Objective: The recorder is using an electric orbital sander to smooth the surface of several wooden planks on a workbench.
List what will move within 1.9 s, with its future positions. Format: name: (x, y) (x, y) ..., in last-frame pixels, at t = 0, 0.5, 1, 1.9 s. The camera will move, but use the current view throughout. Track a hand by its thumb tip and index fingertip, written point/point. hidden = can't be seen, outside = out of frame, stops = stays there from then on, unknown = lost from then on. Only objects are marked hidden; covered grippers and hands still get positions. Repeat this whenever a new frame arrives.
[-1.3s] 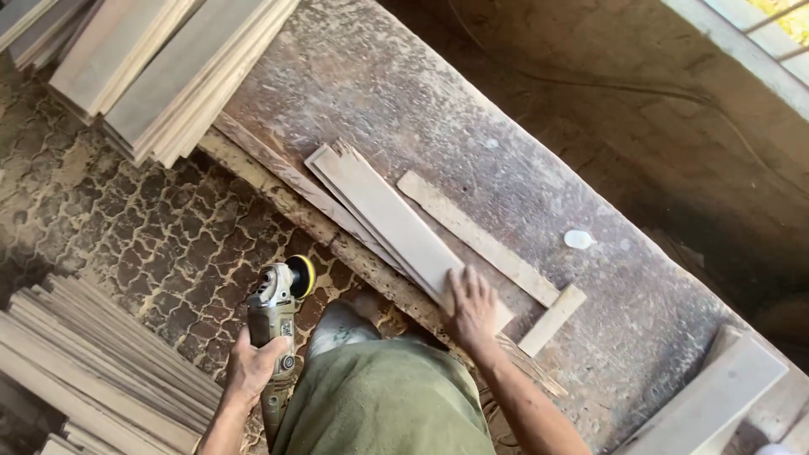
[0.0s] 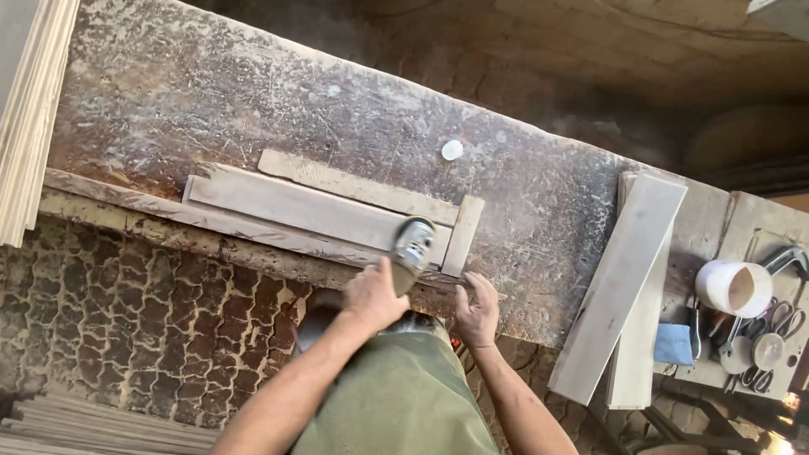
electric sander with yellow pad: (408, 257) (280, 223) (336, 241) (270, 238)
left hand: (404, 296)/(383, 266) (286, 263)/(257, 238) (337, 283)/(307, 253) (285, 281)/(253, 262)
right hand: (456, 288)/(463, 274) (439, 252)/(464, 232) (471, 239)/(479, 229) (434, 232)/(482, 202)

